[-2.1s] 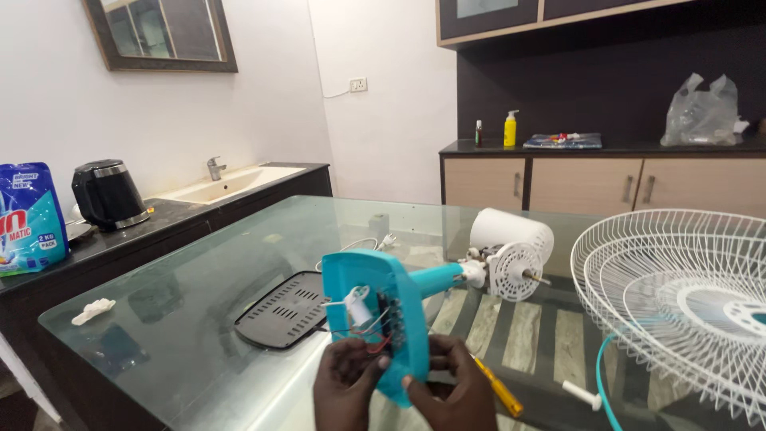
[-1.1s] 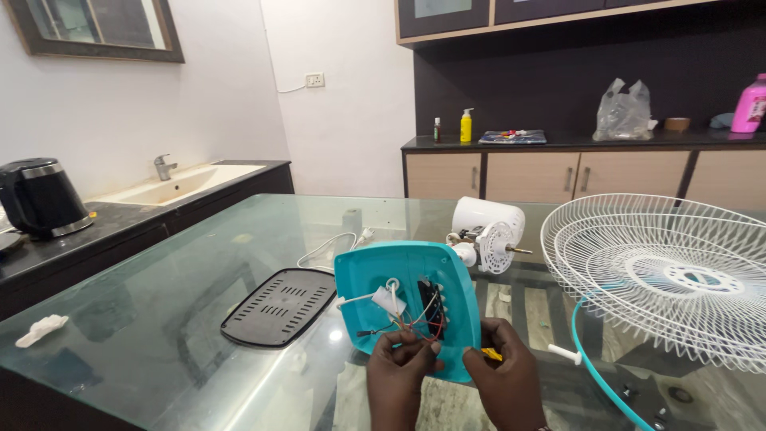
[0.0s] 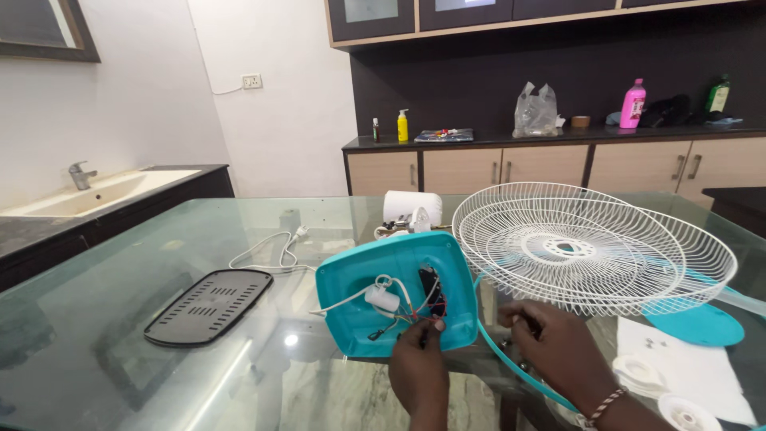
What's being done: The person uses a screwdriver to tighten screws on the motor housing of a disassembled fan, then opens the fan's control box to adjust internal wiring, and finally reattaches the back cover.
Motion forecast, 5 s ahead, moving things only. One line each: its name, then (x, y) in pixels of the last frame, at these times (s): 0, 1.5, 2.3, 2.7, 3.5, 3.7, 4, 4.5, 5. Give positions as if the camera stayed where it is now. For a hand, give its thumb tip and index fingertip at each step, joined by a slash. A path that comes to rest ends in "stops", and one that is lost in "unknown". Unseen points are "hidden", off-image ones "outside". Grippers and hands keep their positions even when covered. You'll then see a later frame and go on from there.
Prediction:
right hand: (510, 320)/(507, 311) (568, 387)/(570, 382) (455, 328)/(465, 324) (453, 324)/(465, 319) (451, 324)/(454, 321) (450, 324)/(455, 326) (450, 325)/(450, 327) (497, 325)/(486, 322) (498, 327)/(490, 322)

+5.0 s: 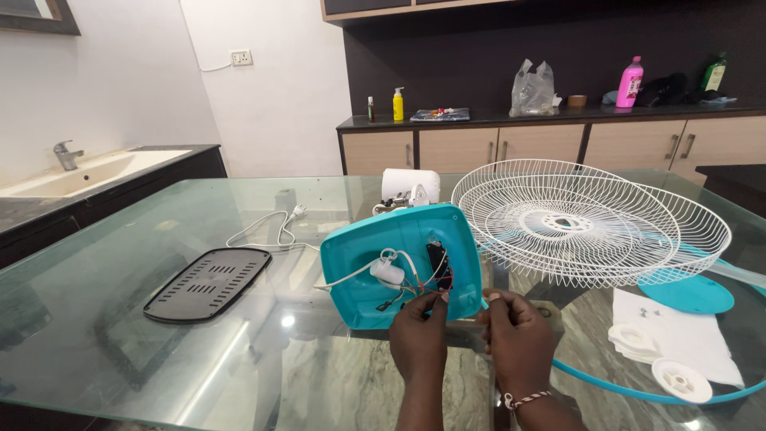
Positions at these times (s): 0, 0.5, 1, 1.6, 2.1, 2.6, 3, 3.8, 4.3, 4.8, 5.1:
teal table fan body with white motor: (402, 257) (377, 255) (368, 255) (380, 252) (411, 246) stops
yellow-handled screwdriver: hidden hidden hidden (450, 317) (465, 319) (493, 305) (484, 305) (483, 315) (474, 300) stops
left hand: (445, 295)/(439, 295) (416, 294)/(416, 294) (394, 299)/(398, 297) (416, 292)/(420, 292) (454, 280)/(454, 280) stops
right hand: (495, 299)/(487, 294) (457, 322)/(456, 289) (441, 332)/(437, 300) (440, 323)/(460, 323) (475, 326)/(484, 335) (503, 316)/(501, 312) (496, 314)/(488, 302) (474, 318)/(480, 295) (476, 303)/(479, 320) (470, 306)/(477, 310) (468, 301)/(477, 298)

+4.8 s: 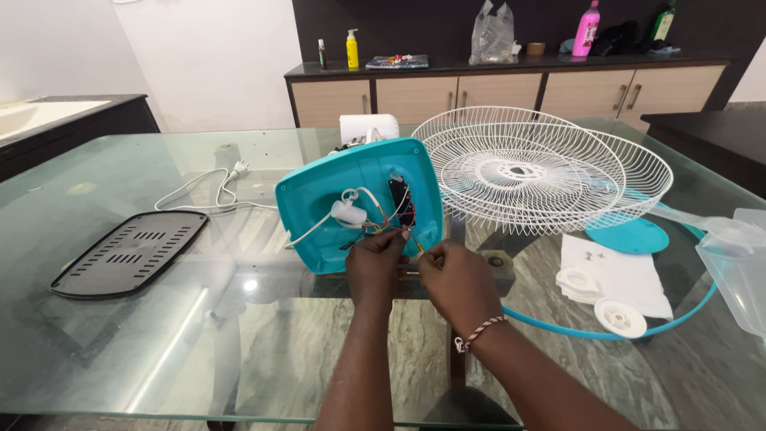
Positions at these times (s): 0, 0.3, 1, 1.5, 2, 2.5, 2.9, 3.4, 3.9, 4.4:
yellow-handled screwdriver: (423, 251) (422, 250) (421, 249) (420, 248) (425, 262) (430, 276) (430, 280) (426, 260) (411, 239) (428, 265)
right hand: (421, 258)/(429, 263) (419, 254)/(428, 251) (421, 244)/(420, 254) (420, 245)/(421, 253) (412, 244)/(419, 251) (413, 239)/(413, 251) (408, 239)/(418, 249) (412, 233)/(408, 241) stops

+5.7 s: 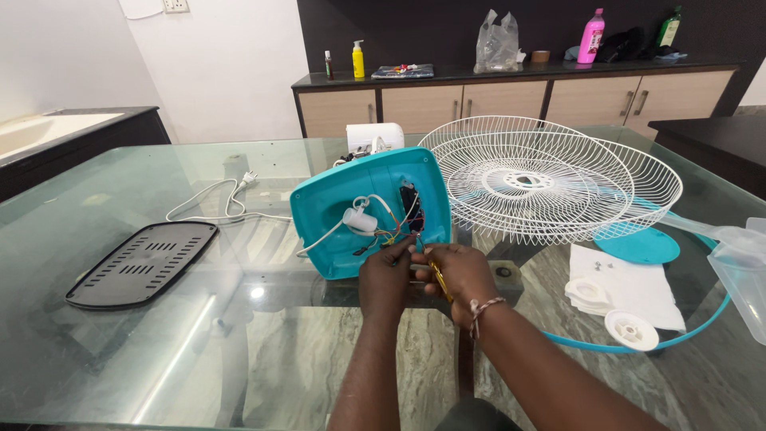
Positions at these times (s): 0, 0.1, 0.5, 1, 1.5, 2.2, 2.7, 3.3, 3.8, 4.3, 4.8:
yellow-handled screwdriver: (438, 275) (439, 275) (427, 251) (426, 251) (437, 267) (442, 277) (429, 242) (449, 275) (426, 239) (438, 267) (428, 250)
left hand: (413, 249)/(413, 236) (412, 249)/(414, 235) (414, 248)/(414, 237) (408, 258)/(415, 240) (409, 242)/(425, 243) (415, 234)/(435, 235) (413, 233)/(427, 238) (413, 237)/(430, 241) (409, 235)/(422, 237) (413, 231)/(430, 238) (411, 232)/(424, 234)
right hand: (428, 249)/(420, 251) (429, 248)/(420, 251) (425, 254)/(426, 253) (428, 250)/(424, 253) (432, 250)/(425, 258) (436, 254)/(432, 257) (429, 249)/(433, 250) (434, 243)/(432, 241) (428, 247)/(429, 241) (430, 240)/(426, 241) (431, 252)/(432, 248)

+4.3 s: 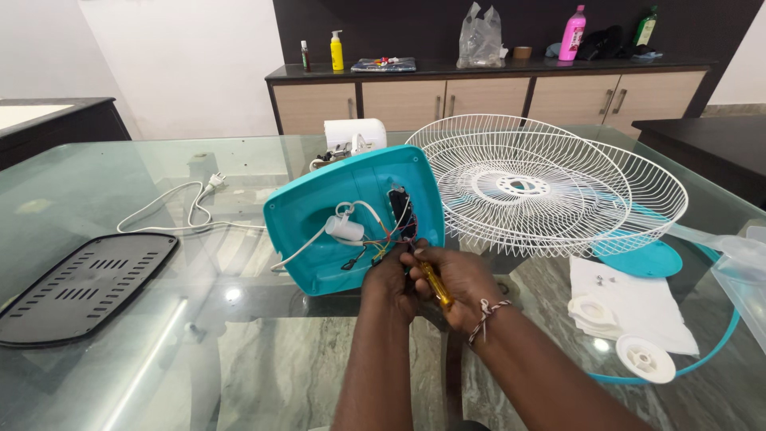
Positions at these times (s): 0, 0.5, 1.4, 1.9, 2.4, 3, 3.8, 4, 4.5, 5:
yellow-handled screwdriver: (431, 279) (420, 261) (439, 267) (439, 269) (439, 270) (432, 262) (419, 251) (428, 253) stops
right hand: (422, 250)/(417, 250) (424, 264)/(424, 258) (427, 270)/(427, 253) (427, 269)/(427, 254) (430, 270)/(427, 254) (427, 266)/(426, 257) (425, 263)/(422, 247) (433, 253)/(421, 248) (431, 253)/(422, 247) (435, 248)/(425, 247)

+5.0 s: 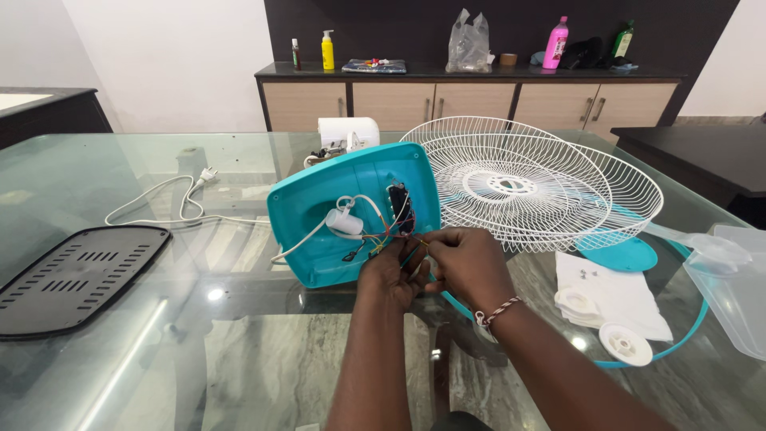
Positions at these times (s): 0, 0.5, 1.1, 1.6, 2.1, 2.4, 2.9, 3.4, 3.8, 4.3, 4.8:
yellow-handled screwdriver: (425, 244) (423, 247) (422, 260) (427, 252) (437, 269) (457, 251) (468, 251) (469, 254) stops
left hand: (399, 233)/(407, 236) (399, 231)/(409, 235) (400, 234)/(410, 237) (399, 235)/(407, 234) (399, 238)/(407, 237) (404, 242)/(413, 245) (487, 297)/(479, 287) (491, 309)/(492, 305) (451, 252)/(453, 253) (375, 195)/(371, 180) (402, 186)/(398, 183)
right hand: (430, 244)/(420, 243) (425, 249)/(419, 246) (422, 255)/(416, 260) (421, 253)/(428, 251) (432, 255)/(427, 263) (463, 250)/(460, 260) (477, 256)/(466, 264) (472, 255)/(465, 264) (471, 255)/(464, 267) stops

